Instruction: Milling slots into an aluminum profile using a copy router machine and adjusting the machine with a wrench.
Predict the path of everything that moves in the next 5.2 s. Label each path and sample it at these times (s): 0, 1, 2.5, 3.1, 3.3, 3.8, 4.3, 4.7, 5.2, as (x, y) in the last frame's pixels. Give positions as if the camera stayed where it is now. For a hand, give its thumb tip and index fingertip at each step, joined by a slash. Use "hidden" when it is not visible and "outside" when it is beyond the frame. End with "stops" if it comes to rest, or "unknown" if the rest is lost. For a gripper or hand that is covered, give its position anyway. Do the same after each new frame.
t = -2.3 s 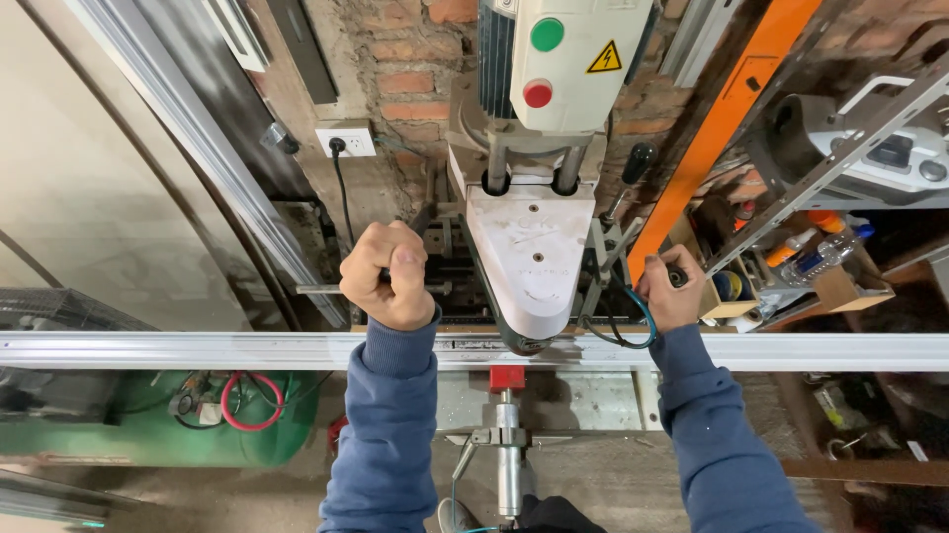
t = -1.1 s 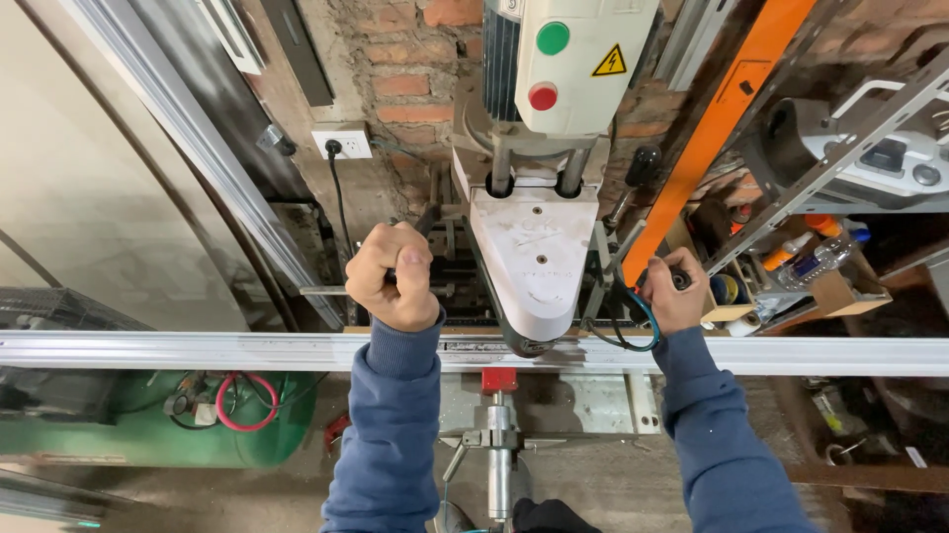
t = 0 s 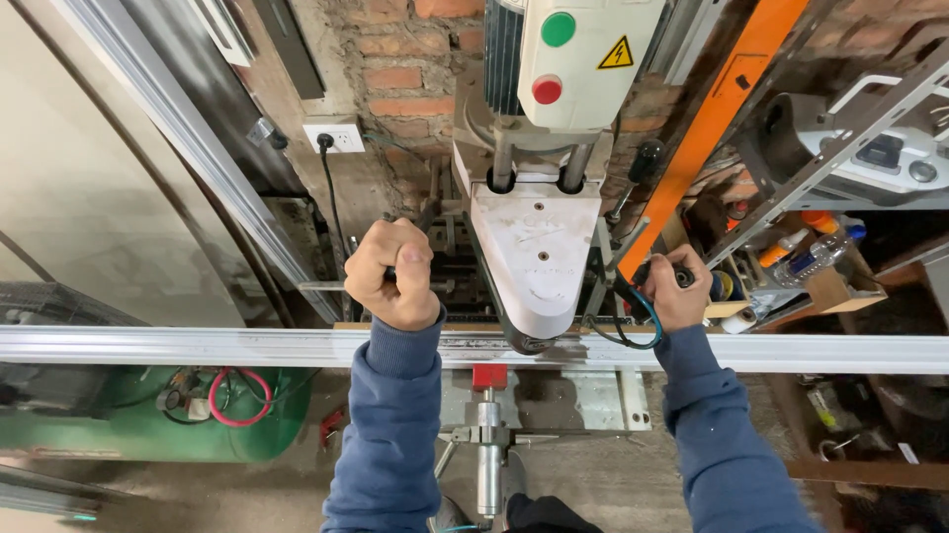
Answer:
copy router head with white cover and two control handles: (537, 244) (538, 247) (538, 248) (537, 246) (535, 245) (525, 245) (518, 242) (512, 244) (507, 245)
left hand: (410, 244)/(412, 261) (410, 243)/(411, 261) (419, 235)/(416, 259) (420, 236)/(414, 261) (416, 236)/(410, 259) (402, 232)/(399, 257) (389, 228)/(385, 252) (380, 229)/(378, 253) (366, 227)/(366, 250)
right hand: (658, 257)/(662, 273) (659, 256)/(665, 271) (667, 250)/(671, 267) (666, 252)/(672, 269) (665, 251)/(668, 269) (655, 248)/(660, 267) (650, 247)/(654, 266) (644, 249)/(649, 266) (637, 251)/(641, 268)

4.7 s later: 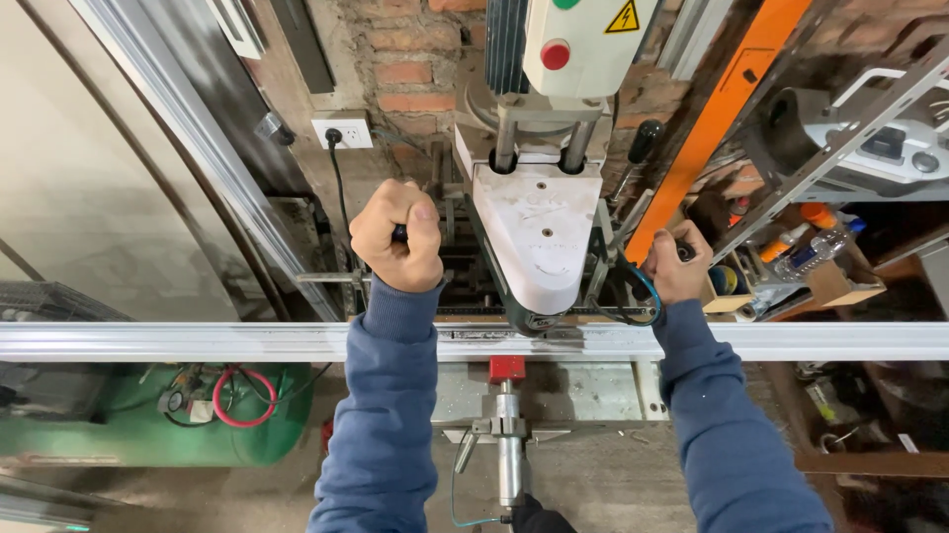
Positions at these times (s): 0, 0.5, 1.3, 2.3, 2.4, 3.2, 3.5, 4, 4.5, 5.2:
copy router head with white cover and two control handles: (538, 222) (533, 222) (515, 220) (500, 218) (503, 217) (503, 216) (503, 218) (502, 215) stops
left hand: (422, 199)/(418, 223) (410, 197)/(407, 220) (381, 196)/(380, 220) (369, 196)/(368, 218) (369, 195)/(368, 219) (365, 194)/(366, 220) stops
right hand: (661, 231)/(665, 248) (655, 232)/(659, 249) (630, 232)/(634, 249) (621, 231)/(623, 247) stops

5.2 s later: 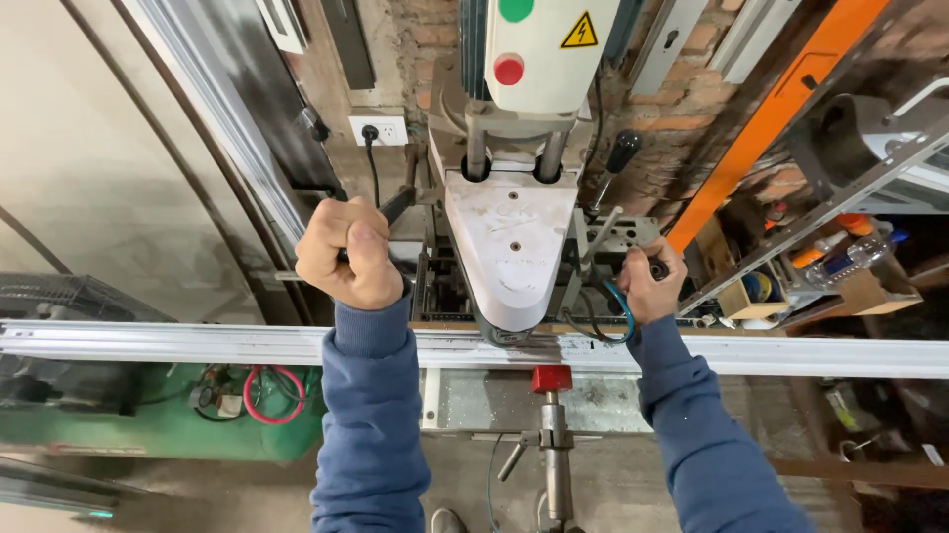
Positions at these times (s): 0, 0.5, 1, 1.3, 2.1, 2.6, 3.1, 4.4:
left hand: (362, 231)/(369, 250) (367, 239)/(372, 260) (365, 250)/(367, 272) (366, 248)/(369, 270) (370, 248)/(374, 268) (374, 250)/(376, 269) (376, 252)/(380, 271) (385, 248)/(387, 269)

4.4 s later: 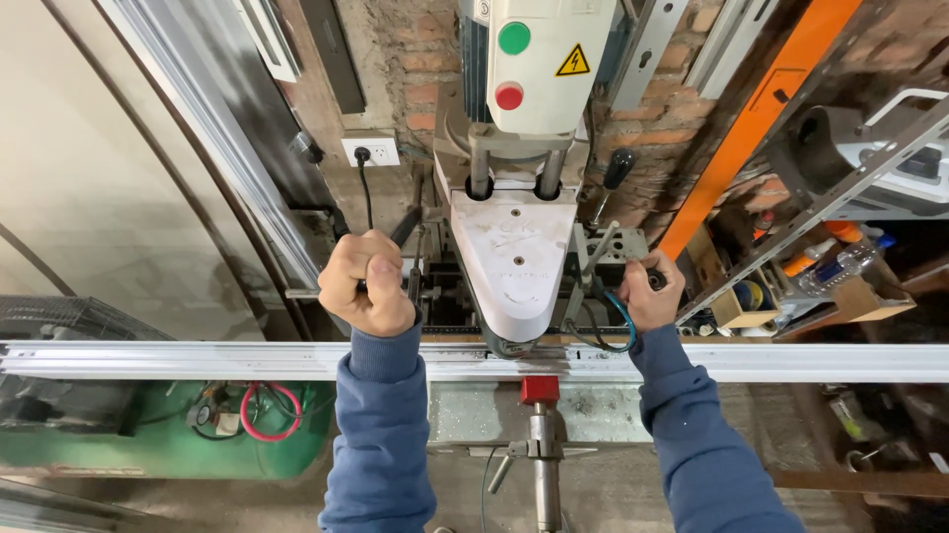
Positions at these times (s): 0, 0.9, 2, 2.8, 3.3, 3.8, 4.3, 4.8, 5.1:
copy router head with white cover and two control handles: (513, 250) (516, 250) (521, 248) (518, 251) (536, 251) (546, 249) (553, 247) stops
left hand: (380, 253)/(383, 274) (383, 252)/(386, 274) (387, 251)/(390, 271) (372, 184)/(377, 213) (402, 210)/(404, 234) (417, 212)/(419, 233) (428, 211)/(431, 230) stops
right hand: (632, 261)/(634, 278) (633, 260)/(635, 276) (639, 258)/(642, 275) (640, 258)/(642, 276) (662, 261)/(664, 275) (671, 260)/(676, 276) (677, 258)/(682, 274) stops

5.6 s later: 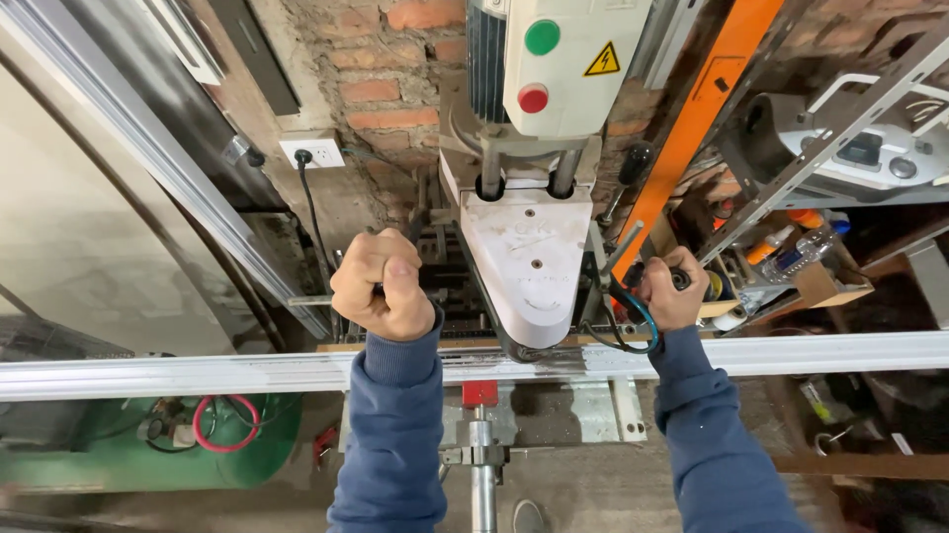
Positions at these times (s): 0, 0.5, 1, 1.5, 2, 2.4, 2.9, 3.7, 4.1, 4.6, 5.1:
left hand: (396, 258)/(400, 275) (406, 275)/(406, 292) (404, 278)/(404, 296) (397, 275)/(399, 291) (398, 271)/(399, 289) (400, 271)/(400, 288) (394, 272)/(397, 287) (387, 272)/(389, 289) (383, 272)/(385, 288) (380, 271)/(384, 287) (374, 271)/(379, 285)

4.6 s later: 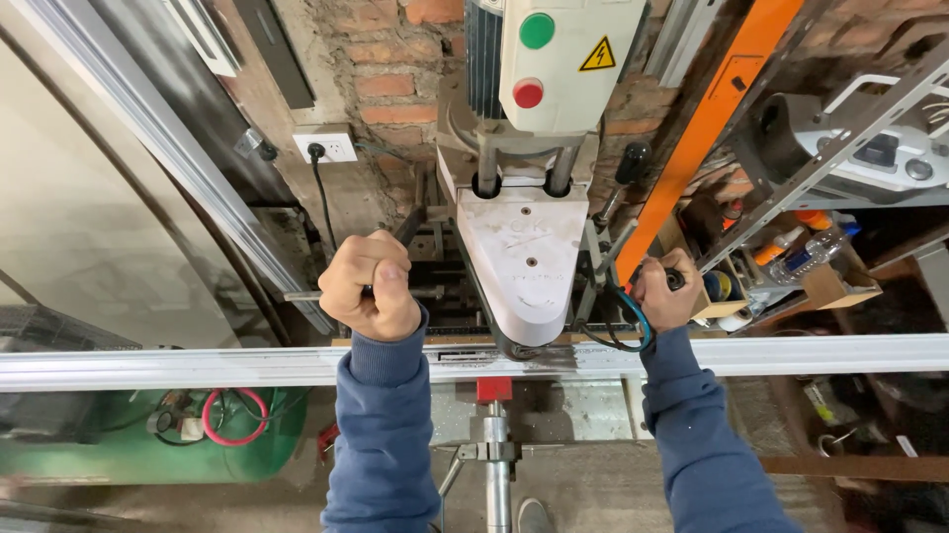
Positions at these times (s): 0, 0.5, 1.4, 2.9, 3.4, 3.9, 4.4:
copy router head with white cover and two control handles: (523, 252) (520, 252) (514, 251) (505, 251) stops
left hand: (388, 258)/(391, 275) (382, 259)/(386, 273) (372, 259)/(378, 274) (357, 260)/(360, 277) (354, 258)/(357, 275) (349, 256)/(352, 273) (356, 265)/(362, 280)
right hand: (650, 259)/(657, 279) (647, 258)/(650, 278) (641, 260)/(645, 278) (629, 259)/(631, 277) stops

